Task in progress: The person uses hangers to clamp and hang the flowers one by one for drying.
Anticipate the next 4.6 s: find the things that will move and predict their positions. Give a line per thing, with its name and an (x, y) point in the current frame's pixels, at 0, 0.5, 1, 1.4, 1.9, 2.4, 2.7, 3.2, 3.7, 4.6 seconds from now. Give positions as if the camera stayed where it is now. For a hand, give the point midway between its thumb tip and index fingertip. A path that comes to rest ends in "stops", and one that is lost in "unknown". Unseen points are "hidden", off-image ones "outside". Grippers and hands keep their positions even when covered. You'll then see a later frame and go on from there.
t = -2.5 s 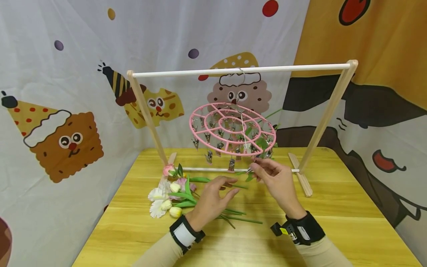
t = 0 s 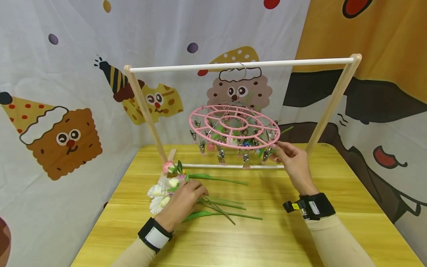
cream tulip: (195, 192) (203, 186) (209, 181) (207, 182) (215, 183) (220, 181) (222, 180) (227, 179) (233, 175) (238, 174)
left hand: (206, 197) (212, 189) (216, 182) (217, 179) (218, 177) (220, 176) (223, 177) (229, 176) (233, 173) (236, 174)
right hand: (276, 145) (284, 151) (269, 165) (260, 161) (253, 162) (252, 162) (250, 164) stops

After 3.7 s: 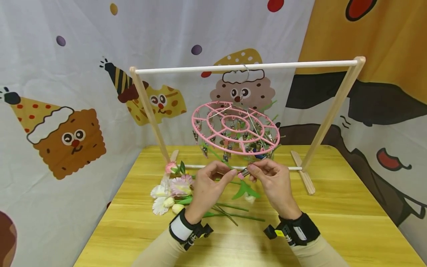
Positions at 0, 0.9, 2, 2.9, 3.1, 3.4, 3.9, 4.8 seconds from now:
cream tulip: (238, 176) (242, 175) (248, 171) (259, 168) (262, 167) (266, 165) (273, 160) (275, 155)
left hand: (237, 174) (239, 174) (237, 186) (230, 194) (228, 196) (226, 199) (219, 203) (213, 201)
right hand: (252, 168) (252, 166) (256, 164) (267, 158) (270, 158) (273, 156) (279, 151) (282, 146)

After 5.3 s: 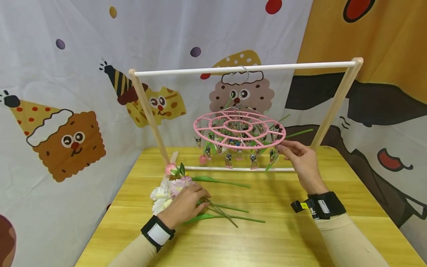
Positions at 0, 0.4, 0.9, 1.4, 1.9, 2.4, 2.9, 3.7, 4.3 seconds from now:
pink rose: (193, 191) (193, 191) (194, 190) (196, 188) (202, 183) (207, 182) (208, 176) (203, 166) (219, 173)
left hand: (211, 202) (209, 200) (208, 199) (210, 198) (214, 191) (220, 186) (218, 177) (203, 159) (216, 166)
right hand: (282, 145) (286, 149) (279, 168) (271, 177) (268, 176) (270, 169) (271, 162) (267, 158) (262, 159)

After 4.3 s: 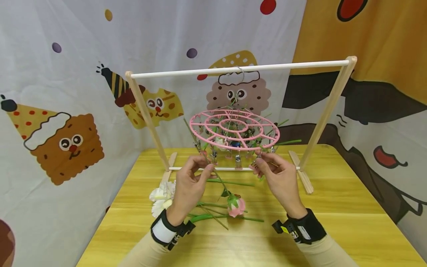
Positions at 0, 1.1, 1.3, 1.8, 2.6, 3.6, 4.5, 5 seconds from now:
pink rose: (216, 173) (237, 177) (238, 176) (241, 172) (241, 171) (256, 169) (268, 161) (273, 155)
left hand: (214, 166) (229, 172) (232, 171) (236, 169) (239, 171) (231, 180) (217, 193) (210, 203)
right hand: (260, 159) (256, 164) (257, 164) (254, 165) (254, 164) (262, 160) (271, 154) (274, 149)

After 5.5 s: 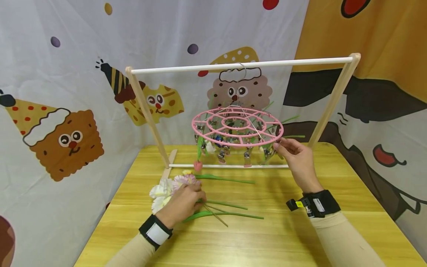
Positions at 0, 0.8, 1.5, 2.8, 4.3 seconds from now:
pale pink iris: (187, 185) (187, 182) (187, 177) (214, 188) (239, 186)
left hand: (206, 205) (205, 199) (207, 189) (216, 177) (234, 170)
right hand: (278, 143) (280, 142) (287, 152) (263, 164) (256, 157)

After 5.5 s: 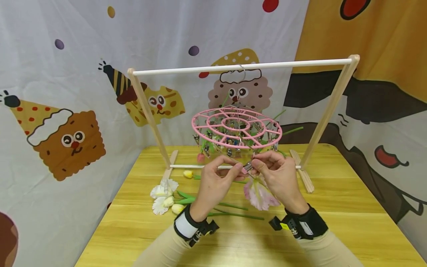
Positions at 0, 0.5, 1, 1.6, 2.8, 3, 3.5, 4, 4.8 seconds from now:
pale pink iris: (256, 182) (254, 181) (258, 176) (264, 170) (273, 160) stops
cream tulip: (191, 200) (191, 200) (191, 200) (191, 200) (191, 200) (191, 200) (191, 200) (193, 200) (199, 190)
left hand: (244, 168) (243, 168) (241, 173) (236, 179) (215, 196) (212, 200) (206, 202) (207, 204) (212, 191)
right hand: (255, 161) (255, 160) (258, 158) (266, 154) (281, 153) (284, 157) (270, 182) (249, 198) (242, 194)

